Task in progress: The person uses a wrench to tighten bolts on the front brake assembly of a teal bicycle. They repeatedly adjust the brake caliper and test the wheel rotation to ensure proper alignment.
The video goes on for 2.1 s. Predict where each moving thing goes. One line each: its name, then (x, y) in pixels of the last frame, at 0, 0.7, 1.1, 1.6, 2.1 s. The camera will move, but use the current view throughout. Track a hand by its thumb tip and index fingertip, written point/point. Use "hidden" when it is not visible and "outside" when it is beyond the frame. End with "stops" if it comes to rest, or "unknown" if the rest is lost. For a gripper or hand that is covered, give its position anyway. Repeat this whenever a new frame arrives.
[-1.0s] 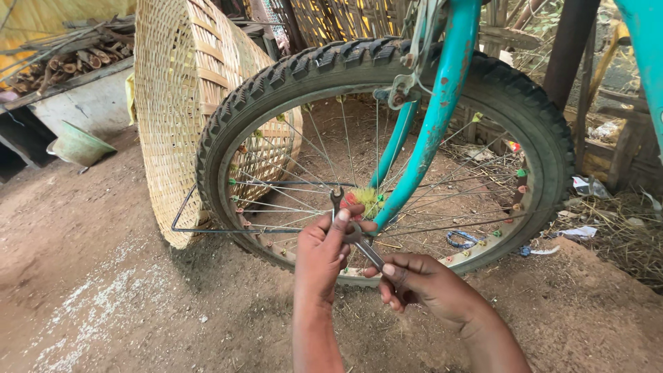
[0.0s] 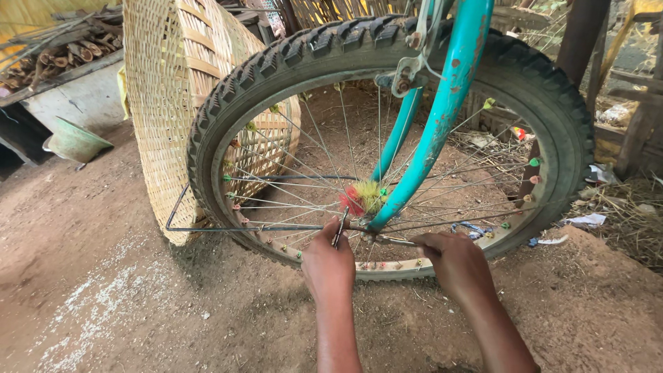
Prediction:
large silver wrench: (406, 243) (405, 243) (394, 256) (374, 281) (369, 286)
right hand: (422, 247)/(414, 239) (414, 248)/(409, 238) (398, 264)/(394, 255) (371, 285)/(366, 285) (373, 279)/(369, 272)

